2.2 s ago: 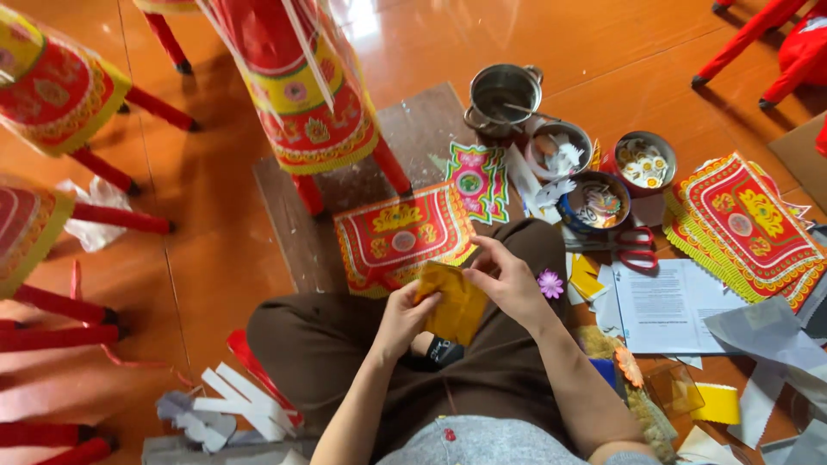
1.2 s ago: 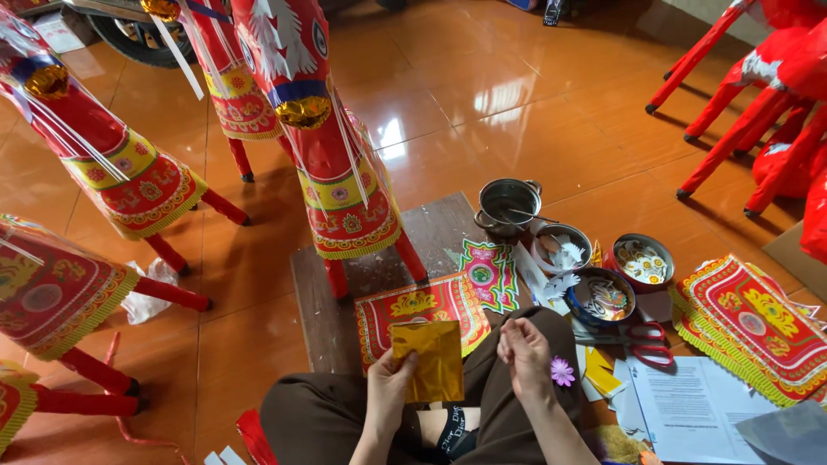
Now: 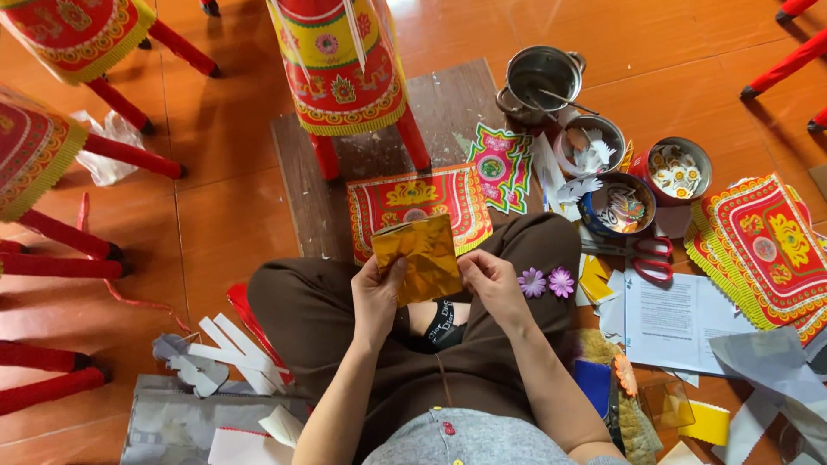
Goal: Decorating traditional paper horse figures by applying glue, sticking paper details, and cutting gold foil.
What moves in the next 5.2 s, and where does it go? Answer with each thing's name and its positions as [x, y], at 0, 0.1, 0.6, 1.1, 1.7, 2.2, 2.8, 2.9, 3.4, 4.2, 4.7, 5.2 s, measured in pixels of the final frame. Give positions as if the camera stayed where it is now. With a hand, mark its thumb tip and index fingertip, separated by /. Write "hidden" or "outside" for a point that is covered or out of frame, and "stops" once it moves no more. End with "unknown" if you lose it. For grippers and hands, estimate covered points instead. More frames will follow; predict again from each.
gold foil sheet: [417, 260] [428, 271] [428, 276] [433, 320] [431, 327] [429, 324] [424, 316] [422, 316] [424, 318] [433, 305] [423, 331] [441, 301]
left hand: [406, 257]/[408, 252] [418, 263]/[421, 259] [416, 269]/[420, 267] [406, 319]/[418, 311] [400, 331]/[407, 340] [385, 310]/[396, 298] [420, 314]/[421, 307] [426, 311]/[424, 293] [418, 301]/[423, 297] [413, 303]/[418, 304] [435, 321]/[436, 327] [424, 318]/[429, 323]
right hand: [460, 260]/[454, 266] [442, 267]/[445, 259] [465, 252]/[445, 253] [456, 310]/[449, 302] [464, 311]/[454, 314] [467, 303]/[452, 314] [431, 304]/[431, 299] [431, 303]/[432, 298] [426, 293]/[427, 294] [436, 277]/[439, 273] [414, 300]/[419, 300] [461, 290]/[465, 288]

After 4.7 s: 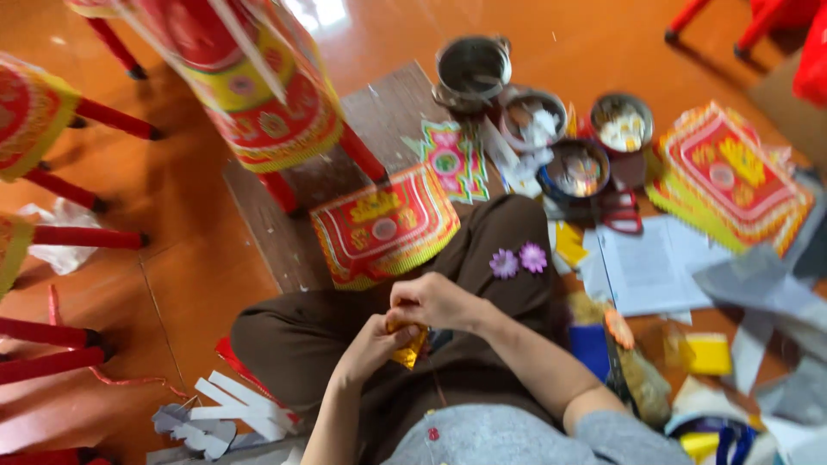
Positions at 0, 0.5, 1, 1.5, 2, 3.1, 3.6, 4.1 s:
gold foil sheet: [408, 344] [421, 309] [407, 272] [318, 256] [324, 262] [308, 258] [279, 244] [253, 253]
black-handled pinking shears: [623, 371] [623, 371] [623, 371] [623, 371] [623, 371] hidden hidden [611, 281]
transparent amber film: [664, 346] [664, 346] [664, 346] [665, 340] [588, 213] [376, 231] stops
left hand: [418, 331]/[422, 336] [410, 329]/[417, 333] [407, 294]/[401, 281] [321, 271]/[318, 268] [310, 263]/[313, 253] [304, 264]/[296, 263] [286, 250]/[275, 248] [263, 251]/[259, 245]
right hand: [392, 315]/[398, 314] [435, 294]/[439, 291] [567, 260]/[564, 241] [683, 338]/[683, 334] [625, 224]/[624, 202] [592, 395]/[605, 376] unknown

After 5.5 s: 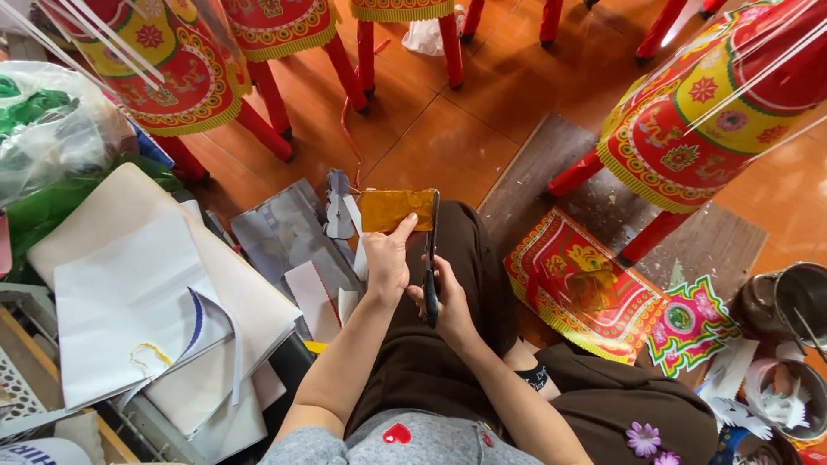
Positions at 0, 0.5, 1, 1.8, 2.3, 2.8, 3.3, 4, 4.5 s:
gold foil sheet: [397, 211] [385, 207] [424, 270] [406, 198] [402, 206] [410, 224] [420, 224] [428, 190] [419, 193]
black-handled pinking shears: [432, 269] [441, 231] [452, 248] [447, 272] [441, 268] [440, 269] [444, 257] [447, 225] [472, 233]
left hand: [426, 213]/[410, 204] [407, 208]/[389, 194] [432, 260]/[435, 269] [422, 200]/[412, 186] [423, 215]/[420, 202] [429, 230]/[425, 217] [437, 234]/[432, 222] [440, 199]/[438, 190] [433, 202]/[431, 193]
right hand: [407, 289]/[422, 259] [440, 228]/[429, 227] [445, 262]/[435, 246] [432, 307]/[438, 260] [425, 305]/[431, 261] [424, 303]/[428, 261] [425, 281]/[431, 245] [428, 243]/[438, 217] [471, 254]/[463, 236]

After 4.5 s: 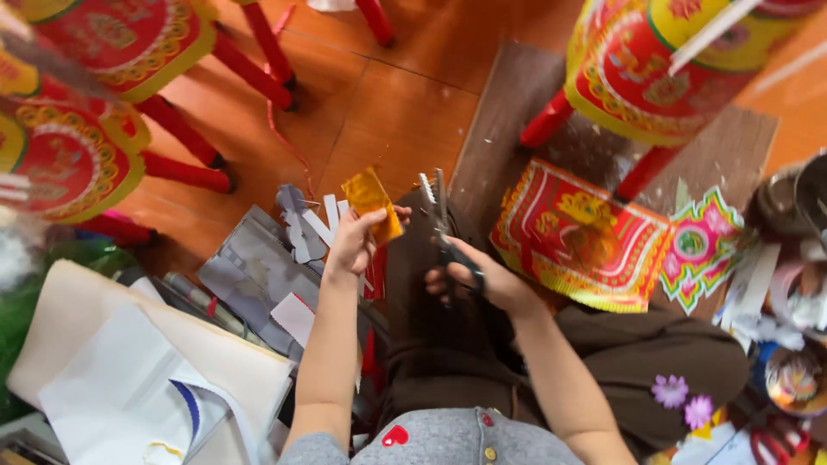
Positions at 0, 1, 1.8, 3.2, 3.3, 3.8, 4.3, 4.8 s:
gold foil sheet: [372, 204] [489, 173] [500, 202] [530, 246] [528, 240] [531, 230] [538, 245] [542, 220]
black-handled pinking shears: [442, 239] [571, 308] [572, 234] [566, 257] [567, 258] [587, 244] [566, 252] [606, 245]
left hand: [390, 211]/[386, 198] [504, 174]/[486, 170] [518, 206]/[504, 198] [550, 267]/[556, 244] [550, 261]/[553, 242] [547, 246]/[543, 233] [547, 268]/[551, 246] [546, 240]/[538, 218]
right hand: [446, 267]/[435, 239] [564, 319]/[562, 298] [577, 256]/[587, 232] [567, 260]/[558, 264] [560, 258]/[554, 258] [552, 256]/[588, 236] [554, 263]/[562, 249] [571, 253]/[599, 236]

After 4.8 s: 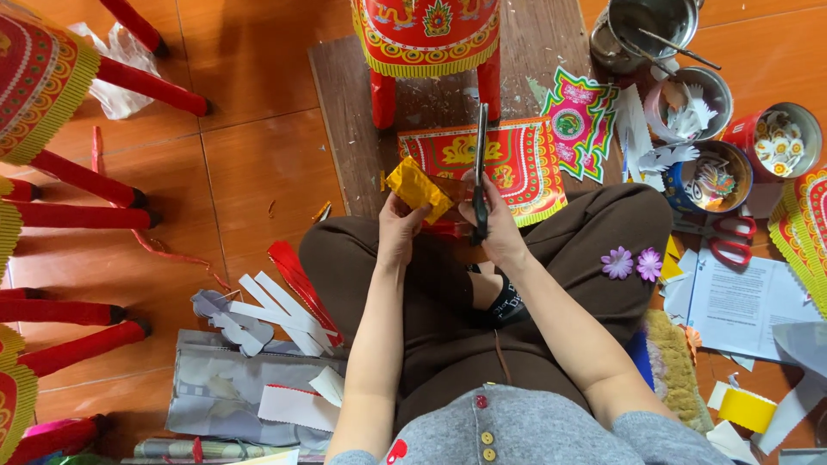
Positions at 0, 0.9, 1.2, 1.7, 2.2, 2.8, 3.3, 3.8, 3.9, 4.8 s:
gold foil sheet: [419, 189] [429, 201] [430, 202] [406, 196] [331, 222] [305, 271] [276, 258] [251, 208] [246, 207] [240, 222]
black-handled pinking shears: [479, 178] [471, 176] [471, 175] [469, 183] [424, 274] [393, 296] [364, 290] [311, 235] [301, 230] [282, 229]
left hand: [433, 204]/[416, 189] [447, 209]/[441, 201] [450, 212]/[445, 205] [427, 201]/[416, 193] [361, 224]/[344, 211] [335, 279]/[319, 267] [305, 264]/[292, 256] [274, 221]/[265, 209] [271, 213]/[261, 204] [266, 226]/[252, 218]
right hand: [455, 204]/[471, 173] [451, 211]/[476, 166] [450, 211]/[475, 167] [451, 216]/[464, 177] [430, 325]/[403, 271] [402, 344]/[380, 299] [373, 334]/[347, 290] [313, 274]/[293, 237] [305, 267]/[287, 236] [284, 261]/[271, 236]

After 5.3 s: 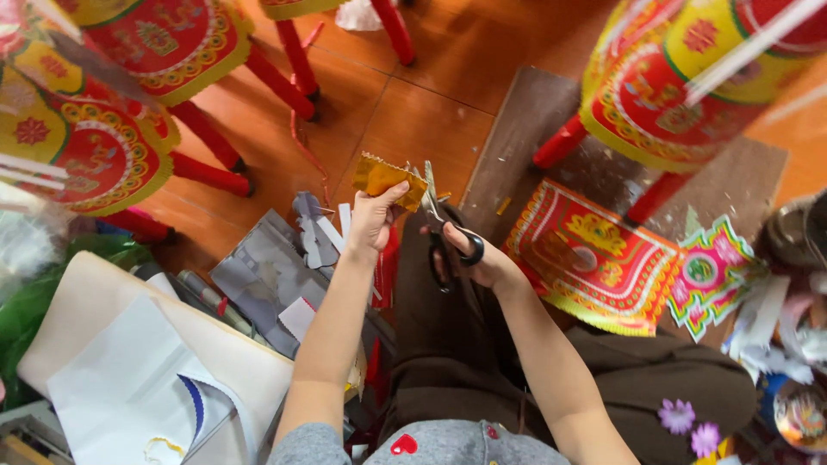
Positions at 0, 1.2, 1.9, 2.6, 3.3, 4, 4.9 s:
gold foil sheet: [389, 181] [524, 243] [520, 244] [524, 240] [537, 263] [537, 260] [542, 225]
black-handled pinking shears: [441, 223] [553, 312] [548, 307] [564, 310] [584, 271] [594, 291] [575, 273]
left hand: [415, 182]/[401, 174] [549, 246]/[524, 239] [536, 246]/[520, 248] [545, 241]/[532, 237] [563, 268]/[549, 261] [552, 262]/[542, 253] [545, 217]/[537, 218]
right hand: [442, 222]/[424, 232] [523, 330]/[546, 297] [525, 306]/[535, 291] [568, 312]/[550, 306] [547, 281]/[581, 260] [570, 299]/[591, 284] [550, 287]/[568, 265]

